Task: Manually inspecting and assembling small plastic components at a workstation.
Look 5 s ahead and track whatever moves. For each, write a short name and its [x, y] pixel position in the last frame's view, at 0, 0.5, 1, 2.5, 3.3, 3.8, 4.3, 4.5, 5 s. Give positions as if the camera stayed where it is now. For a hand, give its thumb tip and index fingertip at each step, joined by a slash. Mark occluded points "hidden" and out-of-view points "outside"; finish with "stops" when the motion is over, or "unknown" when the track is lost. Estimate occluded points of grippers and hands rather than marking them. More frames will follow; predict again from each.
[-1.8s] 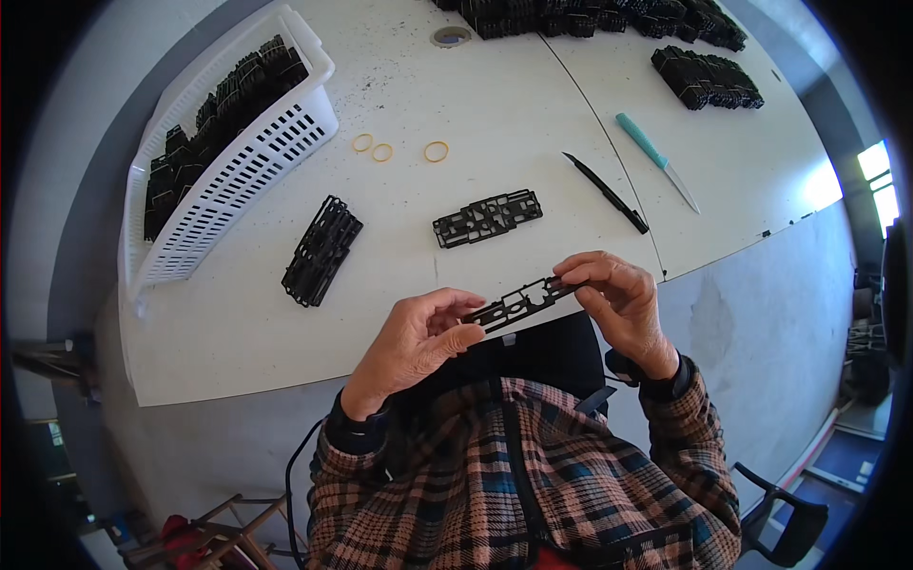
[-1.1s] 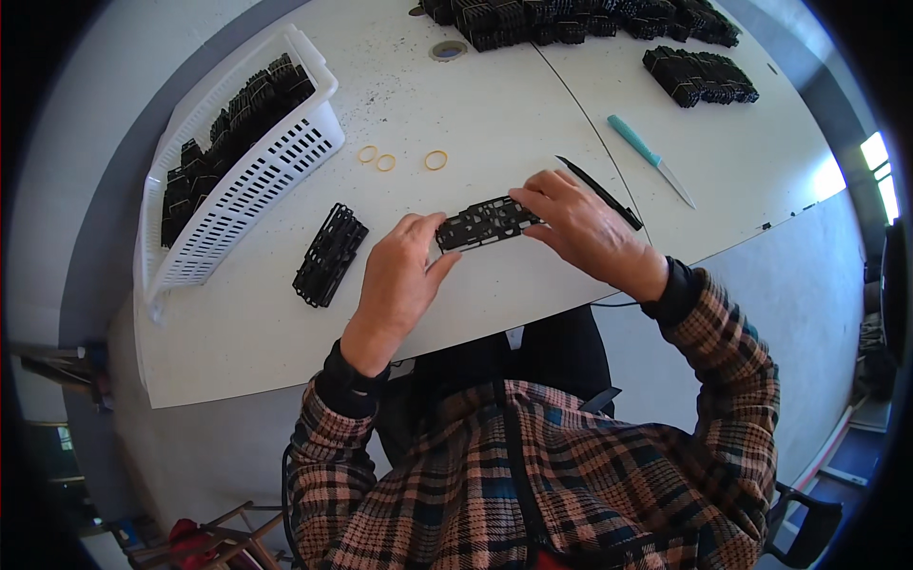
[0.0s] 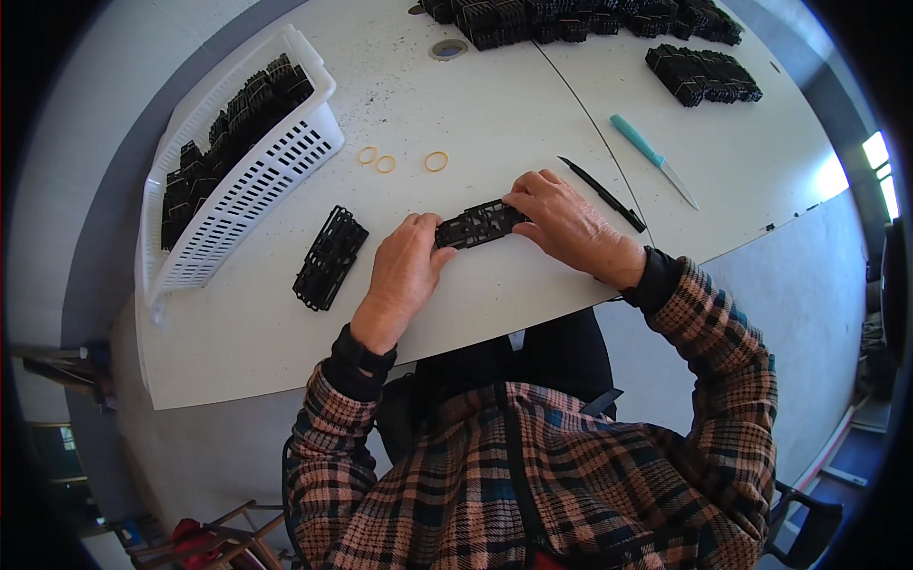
black plastic cut-out frame: [479, 225] [481, 224] [485, 224] [494, 221] [499, 222] [495, 221] stops
left hand: [446, 250]/[435, 223] [449, 256]/[437, 227] [450, 254]/[438, 227] [485, 249]/[476, 218] [487, 251]/[475, 225] [486, 248]/[476, 220] [448, 263]/[440, 202] [441, 266]/[429, 214] [451, 259]/[442, 222]
right hand: [520, 231]/[508, 201] [523, 230]/[511, 201] [526, 227]/[514, 201] [542, 228]/[520, 203] [539, 229]/[522, 205] [539, 225]/[521, 200] [541, 226]/[526, 189] [537, 228]/[521, 187] [534, 228]/[517, 192]

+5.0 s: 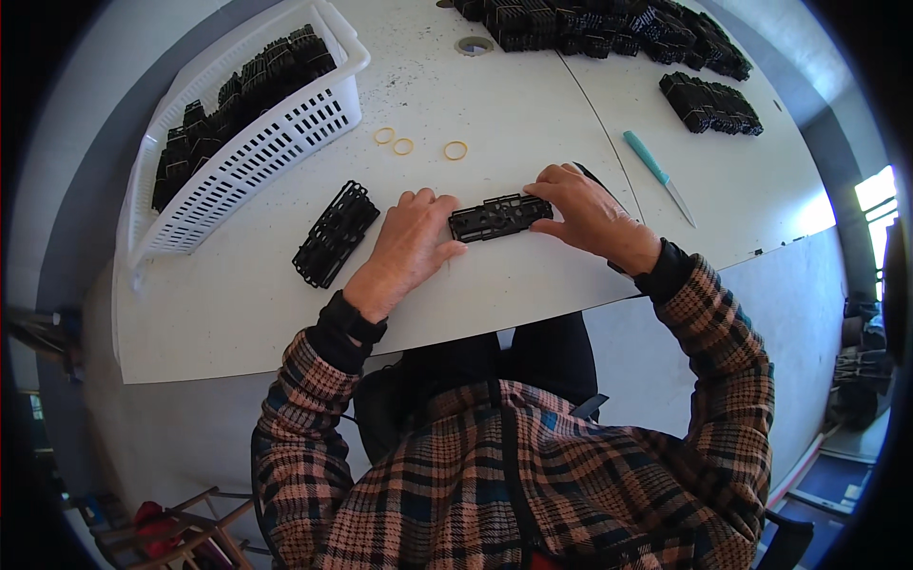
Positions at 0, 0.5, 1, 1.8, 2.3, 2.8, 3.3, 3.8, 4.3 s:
black plastic cut-out frame: [335, 232] [335, 232] [335, 232] [335, 232] [337, 234] [340, 218] [431, 285] [499, 290] [506, 286]
left hand: [457, 250]/[453, 212] [459, 246]/[460, 212] [464, 242]/[456, 217] [476, 339]/[473, 297] [487, 370]/[480, 341] [482, 368]/[477, 338] [424, 323]/[427, 303] [483, 310]/[488, 309] [493, 303]/[496, 306]
right hand: [542, 228]/[529, 191] [540, 229]/[524, 196] [538, 226]/[523, 194] [438, 231]/[404, 186] [379, 219]/[350, 201] [389, 222]/[351, 190] [477, 314]/[456, 259] [528, 325]/[533, 264] [549, 304]/[552, 265]

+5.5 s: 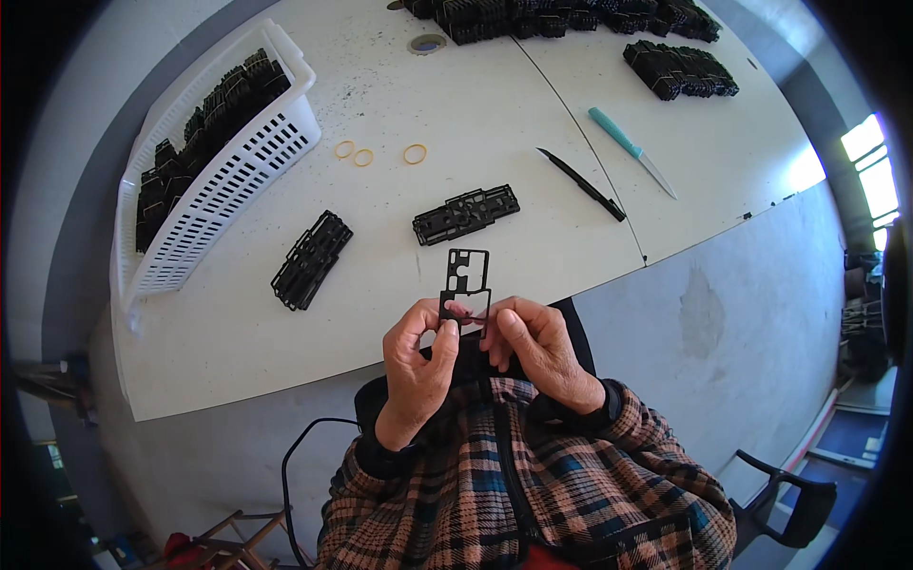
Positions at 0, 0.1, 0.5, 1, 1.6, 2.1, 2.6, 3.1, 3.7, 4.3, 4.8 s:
black plastic cut-out frame: [464, 311] [466, 311] [476, 317] [482, 308] [473, 296] [463, 281] [465, 280] [474, 280] [478, 280] [470, 285] [474, 273]
black craft knife: [583, 185] [583, 185] [583, 185] [583, 185] [583, 186] [590, 197] [531, 274] [517, 262] [519, 264] [519, 279] [514, 300]
left hand: [449, 316]/[453, 326] [451, 316]/[456, 326] [464, 328]/[456, 347] [484, 322]/[473, 323] [466, 305]/[460, 309] [459, 292]/[444, 293] [458, 291]/[447, 288] [464, 297]/[458, 292] [466, 301]/[462, 291] [466, 288]/[455, 282] [480, 265]/[470, 269]
right hand: [500, 312]/[479, 327] [507, 305]/[482, 318] [500, 310]/[486, 323] [505, 305]/[493, 316] [603, 198]/[606, 180] [604, 217]/[610, 205] [572, 296]/[543, 262] [561, 300]/[522, 258] [562, 302]/[526, 262] [546, 307]/[528, 271] [543, 329]/[524, 293]

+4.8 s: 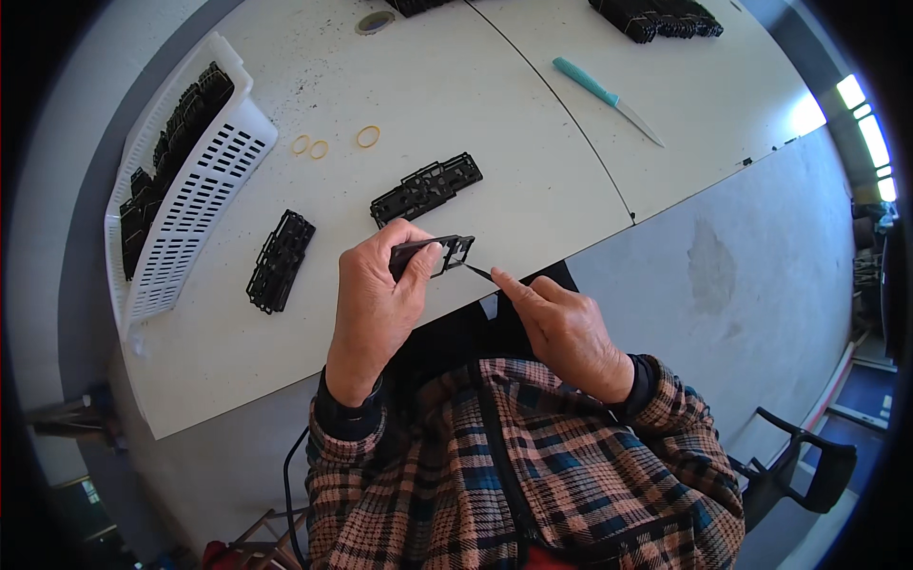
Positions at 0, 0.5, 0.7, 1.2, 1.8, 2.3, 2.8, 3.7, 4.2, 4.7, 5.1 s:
black plastic cut-out frame: [432, 255] [444, 252] [443, 250] [446, 242] [448, 244] [448, 243] [423, 257] [382, 280] [342, 289] [360, 271] [384, 280]
black craft knife: [488, 276] [481, 279] [479, 279] [487, 275] [488, 272] [486, 275] [481, 281] [523, 266] [575, 221] [582, 189] [570, 199]
left hand: [438, 245]/[429, 251] [455, 239]/[443, 250] [451, 236]/[441, 249] [455, 231]/[443, 240] stops
right hand: [524, 305]/[497, 268] [526, 321]/[490, 276] [525, 323]/[489, 275] [528, 312]/[494, 273] [531, 310]/[495, 268] [529, 314]/[496, 273] [522, 321]/[491, 277] [547, 297]/[533, 257] [581, 251]/[578, 209] [595, 225]/[593, 187] [589, 228]/[589, 188]

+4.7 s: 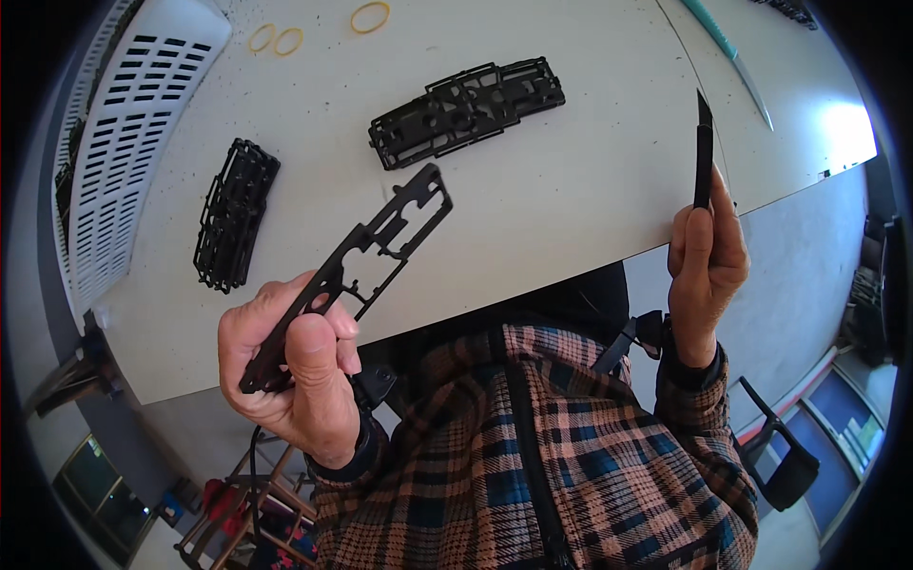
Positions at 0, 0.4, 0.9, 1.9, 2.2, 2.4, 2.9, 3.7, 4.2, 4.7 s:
black plastic cut-out frame: [357, 274] [398, 277] [440, 299] [462, 316] [452, 303] [443, 290] [429, 277] [447, 260] [467, 268] [484, 278]
black craft knife: [703, 168] [683, 174] [688, 108] [653, 37] [653, 37] [653, 37] [635, 26] [638, 276] [552, 235] [549, 229]
left hand: [306, 322]/[300, 284] [360, 300]/[366, 281] [389, 304]/[406, 296] [425, 319]/[437, 308] [421, 304]/[433, 293] [420, 290]/[433, 284] [406, 279]/[415, 276] [442, 264]/[439, 254] [461, 271]/[455, 256] [490, 283]/[478, 267]
right hand: [695, 212]/[704, 161] [687, 212]/[699, 161] [701, 147]/[704, 85] [568, 272]/[552, 283] [627, 215]/[615, 219] [674, 137]/[669, 130] [639, 41]/[658, 28] [645, 275]/[633, 209] [607, 276]/[574, 225] [600, 276]/[572, 219]

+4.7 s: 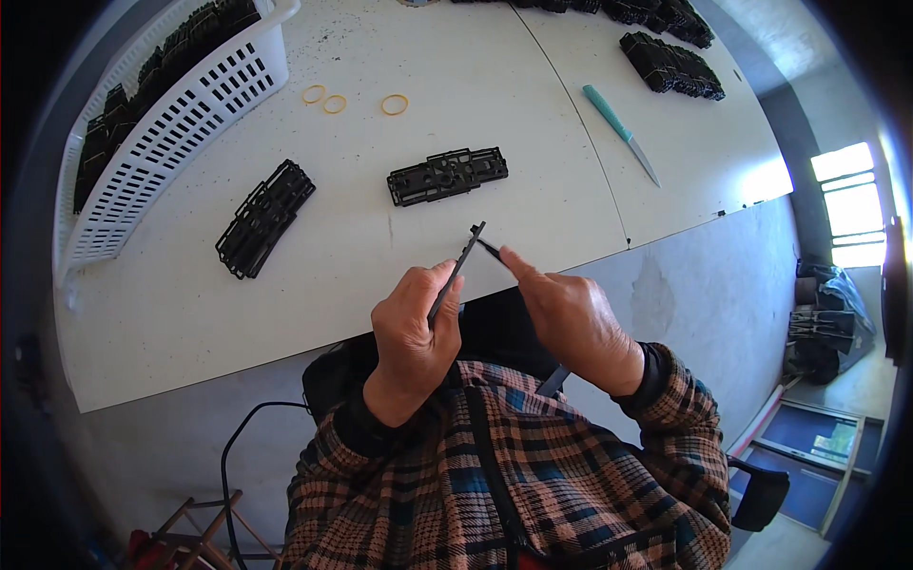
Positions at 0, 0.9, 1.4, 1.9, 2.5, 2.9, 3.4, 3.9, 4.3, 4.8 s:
black plastic cut-out frame: [455, 274] [459, 272] [435, 268] [457, 277] [523, 281] [540, 249] [518, 246] [503, 250] [504, 245] [480, 238]
black craft knife: [495, 252] [490, 253] [562, 189] [581, 152] stops
left hand: [458, 278]/[452, 264] [462, 279]/[457, 265] [426, 269]/[425, 268] [423, 263]/[437, 270] [482, 259]/[496, 270] [470, 255]/[487, 257] [450, 263]/[478, 281] [477, 285]/[479, 293] [479, 283]/[477, 271] [454, 285]/[439, 234]
right hand: [531, 290]/[510, 248] [522, 295]/[505, 250] [579, 223]/[568, 186] [520, 279]/[510, 235] [522, 325]/[506, 262] [542, 252]/[532, 228] [519, 236]/[515, 251] [507, 259]/[517, 220] [470, 285]/[482, 235] [499, 283]/[501, 216]

